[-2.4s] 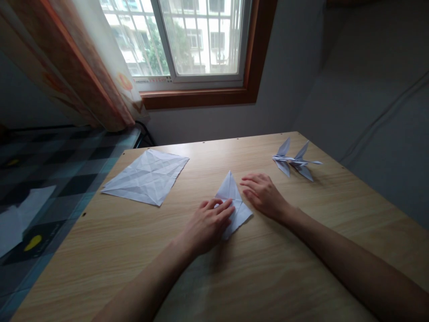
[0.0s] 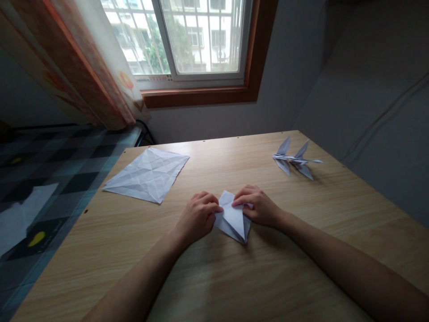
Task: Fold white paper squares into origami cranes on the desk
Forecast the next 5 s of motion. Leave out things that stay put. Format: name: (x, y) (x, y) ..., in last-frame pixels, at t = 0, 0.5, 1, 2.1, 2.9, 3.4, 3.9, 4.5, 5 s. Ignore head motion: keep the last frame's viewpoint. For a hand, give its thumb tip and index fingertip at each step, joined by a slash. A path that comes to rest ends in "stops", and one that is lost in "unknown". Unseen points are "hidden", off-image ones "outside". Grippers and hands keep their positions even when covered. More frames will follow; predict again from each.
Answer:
partly folded white origami paper: (232, 216) (231, 215) (235, 211) (223, 194) stops
left hand: (212, 212)/(223, 215) (242, 241)/(223, 221) (242, 247)/(228, 209) (220, 204)/(218, 197) (227, 220)/(217, 191) (218, 213)/(217, 211) (221, 217)/(216, 213) (212, 199)/(209, 199) (226, 216)/(225, 208)
right hand: (243, 206)/(233, 209) (238, 240)/(232, 206) (237, 214)/(233, 188) (237, 204)/(234, 185) (232, 223)/(224, 203) (234, 218)/(234, 212) (240, 208)/(239, 214) (236, 203)/(239, 205) (237, 206)/(235, 205)

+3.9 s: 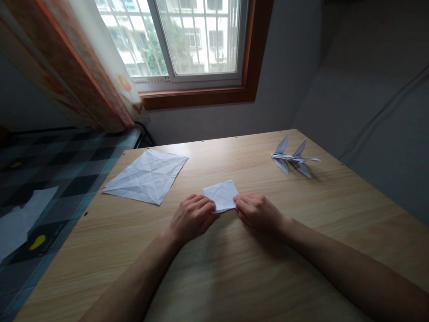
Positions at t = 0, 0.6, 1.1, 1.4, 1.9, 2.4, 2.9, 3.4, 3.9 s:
partly folded white origami paper: (222, 196) (222, 196) (223, 196) (226, 200) (227, 200) (227, 203) (228, 204) stops
left hand: (221, 217)/(215, 213) (211, 200)/(209, 200) (225, 216)/(225, 208) (221, 213)/(222, 201) (222, 219)/(222, 201) (221, 220)/(224, 203) (229, 226)/(227, 208) (223, 217)/(228, 205) (225, 223)/(228, 203)
right hand: (239, 208)/(239, 214) (235, 203)/(238, 205) (237, 206)/(234, 205) (232, 224)/(228, 221) (249, 199)/(233, 195) (240, 202)/(235, 205) (237, 198)/(231, 197) (239, 212)/(228, 196) (235, 219)/(234, 219)

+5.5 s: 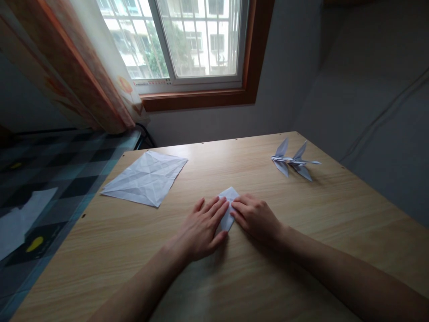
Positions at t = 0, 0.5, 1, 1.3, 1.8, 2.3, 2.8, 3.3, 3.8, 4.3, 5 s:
partly folded white origami paper: (227, 207) (228, 208) (227, 205) (228, 205) (227, 204) (227, 204) (227, 208) (224, 202) (224, 202) (219, 196) (221, 203)
left hand: (225, 233)/(230, 205) (229, 233)/(229, 204) (228, 229)/(225, 202) (228, 230)/(225, 202) (229, 229)/(225, 202) (229, 229)/(223, 201) (232, 235)/(222, 191) (223, 222)/(215, 218) (219, 217)/(219, 217) (216, 208)/(209, 215) (228, 227)/(226, 227)
right hand: (232, 212)/(231, 211) (227, 225)/(230, 203) (228, 222)/(227, 205) (230, 215)/(233, 193) (234, 209)/(234, 192) (234, 214)/(232, 194) (245, 214)/(237, 218) (237, 237)/(232, 209) (237, 220)/(234, 205) (232, 226)/(233, 223) (222, 233)/(218, 220)

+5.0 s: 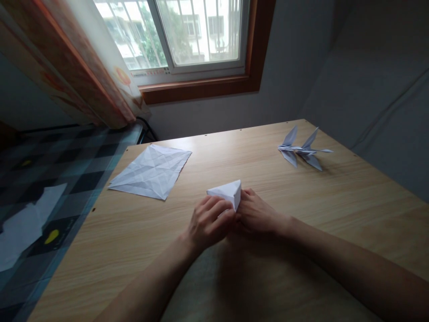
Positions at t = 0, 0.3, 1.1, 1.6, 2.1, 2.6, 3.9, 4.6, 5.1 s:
partly folded white origami paper: (227, 194) (230, 199) (226, 195) (230, 193) (229, 192) (226, 193) (229, 198) (228, 207) (234, 195)
left hand: (236, 217)/(234, 218) (238, 224)/(229, 190) (216, 203)/(228, 195) (224, 208)/(222, 206) (221, 201)/(228, 182) (217, 197)/(216, 177) (221, 197)/(221, 202) (214, 194)/(215, 186) (230, 215)/(231, 214)
right hand: (229, 223)/(225, 211) (230, 225)/(224, 209) (232, 214)/(227, 211) (236, 206)/(238, 210) (236, 212)/(234, 213) (236, 213)/(234, 216) (233, 222)/(228, 212) (242, 207)/(237, 210) (245, 203)/(238, 204)

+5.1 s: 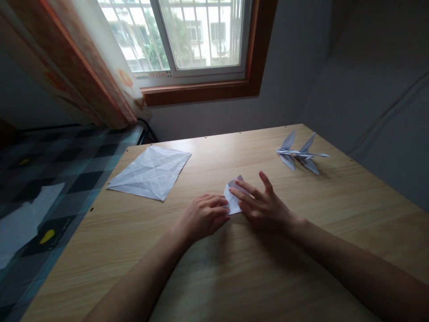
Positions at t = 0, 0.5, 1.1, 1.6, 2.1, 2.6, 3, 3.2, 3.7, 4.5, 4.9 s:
partly folded white origami paper: (233, 198) (234, 192) (236, 196) (237, 192) (234, 189) (234, 193) (235, 199) (236, 199) (234, 199) (235, 230) (232, 234)
left hand: (228, 217)/(230, 216) (226, 212)/(228, 212) (227, 213)/(236, 210) (229, 214)/(234, 212) (228, 214)/(235, 211) (236, 228)/(238, 214) (234, 228)/(240, 216) (234, 229)/(240, 217) (234, 233)/(238, 220) (218, 198)/(218, 193) (217, 191)/(215, 196)
right hand: (244, 206)/(237, 207) (239, 200)/(238, 197) (254, 205)/(239, 203) (253, 198)/(248, 197) (244, 190)/(238, 181) (239, 190)/(237, 185) (243, 195)/(237, 185) (244, 193)/(238, 186) (233, 186)/(230, 179) (226, 217)/(223, 210) (226, 220)/(222, 212)

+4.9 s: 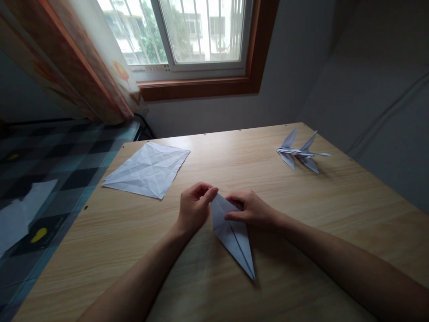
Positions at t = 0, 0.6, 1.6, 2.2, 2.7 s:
partly folded white origami paper: (232, 233) (233, 216) (232, 196) (233, 206) (230, 210)
left hand: (217, 190)/(214, 194) (231, 209)/(229, 209) (231, 221)/(226, 204) (226, 210)/(226, 206) (222, 199)/(213, 202)
right hand: (226, 218)/(222, 210) (238, 226)/(238, 210) (242, 197)/(240, 186) (241, 202)/(232, 199) (238, 197)/(234, 191)

